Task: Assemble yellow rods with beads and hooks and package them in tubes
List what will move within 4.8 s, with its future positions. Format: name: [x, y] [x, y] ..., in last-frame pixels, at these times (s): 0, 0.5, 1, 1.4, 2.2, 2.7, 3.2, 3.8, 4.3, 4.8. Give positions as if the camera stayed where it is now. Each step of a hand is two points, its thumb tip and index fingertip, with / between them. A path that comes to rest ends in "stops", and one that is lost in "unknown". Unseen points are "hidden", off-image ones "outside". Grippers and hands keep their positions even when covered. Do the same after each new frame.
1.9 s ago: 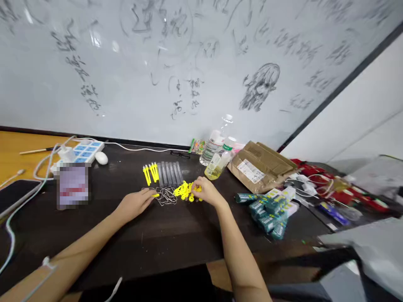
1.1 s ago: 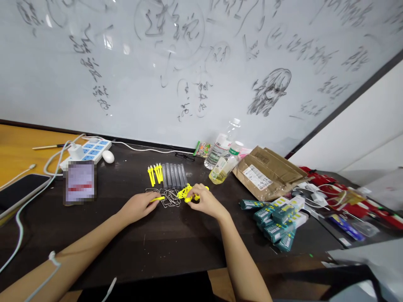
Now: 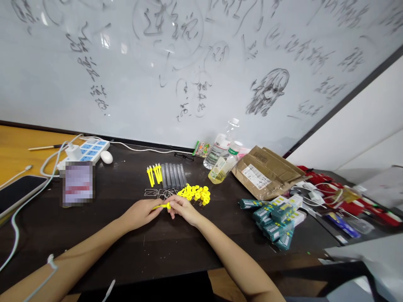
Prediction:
yellow rod: [160, 206] [158, 207] [158, 206] [158, 207] [148, 189] [152, 197] [153, 199] [160, 209] [161, 205] [162, 206]
left hand: [162, 208]/[164, 211] [163, 209]/[164, 212] [161, 210]/[163, 209] [163, 208]/[164, 210] [147, 190]/[148, 195] [155, 197]/[154, 202] [157, 199]/[156, 203] [161, 210]/[163, 212] stops
right hand: [170, 202]/[166, 203] [169, 206]/[168, 203] [166, 209]/[169, 205] [167, 208]/[167, 203] [176, 199]/[173, 199] [171, 203]/[170, 201] [173, 207]/[174, 206] [178, 214]/[178, 213] stops

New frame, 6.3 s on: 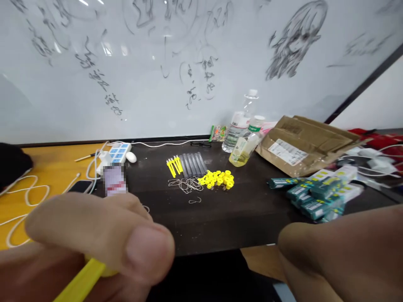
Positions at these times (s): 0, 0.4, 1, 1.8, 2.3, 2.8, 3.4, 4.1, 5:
yellow rod: hidden hidden [171, 202] [180, 188] [180, 189] [181, 191] [178, 187] [178, 196] [181, 194]
metal wire hook: [195, 200] [195, 200] [195, 200] [192, 204] [190, 206] [188, 199] [186, 191] stops

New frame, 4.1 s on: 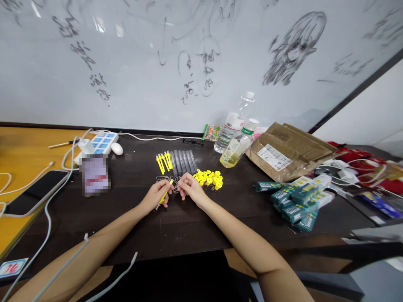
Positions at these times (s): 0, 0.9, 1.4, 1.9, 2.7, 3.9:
left hand: [173, 184]/[172, 189] [172, 193]/[171, 197] [170, 196]/[168, 198] [172, 190]/[173, 193] [170, 192]/[170, 200] [173, 193]/[174, 199]
right hand: [178, 182]/[182, 184] [175, 187]/[180, 187] [176, 192]/[177, 195] [177, 188]/[178, 192] [174, 191]/[176, 196] [176, 191]/[177, 192]

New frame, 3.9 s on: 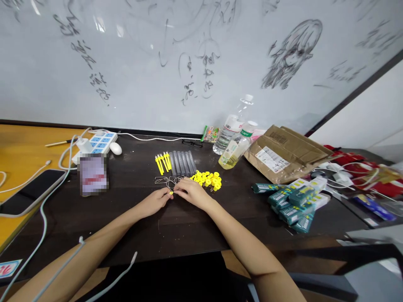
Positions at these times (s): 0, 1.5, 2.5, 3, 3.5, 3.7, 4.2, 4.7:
left hand: [172, 194]/[172, 200] [172, 193]/[171, 200] [170, 196]/[170, 203] [172, 191]/[168, 193] [175, 186]/[169, 199] [175, 186]/[168, 200] [178, 199]/[176, 204] [178, 198]/[168, 205]

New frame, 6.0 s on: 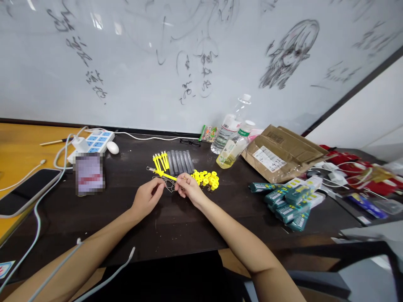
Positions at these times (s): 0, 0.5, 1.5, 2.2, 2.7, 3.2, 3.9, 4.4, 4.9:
yellow rod: [166, 175] [160, 181] [161, 193] [163, 201] [154, 209] [154, 209] hidden hidden hidden
yellow bead: [160, 173] [167, 189] [157, 206] [157, 215] [150, 216] [152, 213] hidden hidden hidden
metal wire hook: [150, 169] [147, 168] hidden [149, 222] [140, 224] [141, 223] [141, 224] stops
small yellow plastic piece: hidden hidden hidden hidden hidden [189, 179] [176, 178] [172, 184] [172, 183]
left hand: [163, 186]/[164, 188] [157, 174]/[161, 176] [165, 181]/[172, 182] [169, 188]/[171, 196] [169, 185]/[168, 194] [167, 184]/[170, 190] [167, 186]/[168, 186] [167, 187]/[165, 189] [168, 187]/[165, 190]
right hand: [177, 179]/[180, 181] [170, 187]/[171, 190] [173, 184]/[174, 186] [172, 186]/[173, 184] [188, 173]/[187, 174] [189, 180]/[191, 179] [178, 181]/[179, 179] [174, 184]/[171, 183] [175, 184]/[172, 184]

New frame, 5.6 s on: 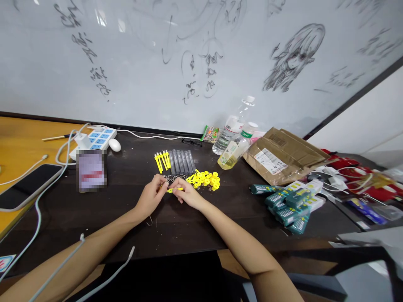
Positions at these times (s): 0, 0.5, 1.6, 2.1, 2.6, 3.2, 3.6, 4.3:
left hand: [167, 185]/[165, 186] [169, 188]/[168, 188] [169, 190]/[172, 191] stops
right hand: [171, 190]/[172, 189] [175, 184]/[176, 184] [176, 187]/[178, 185] [174, 186]/[176, 186] [176, 184]/[177, 184] stops

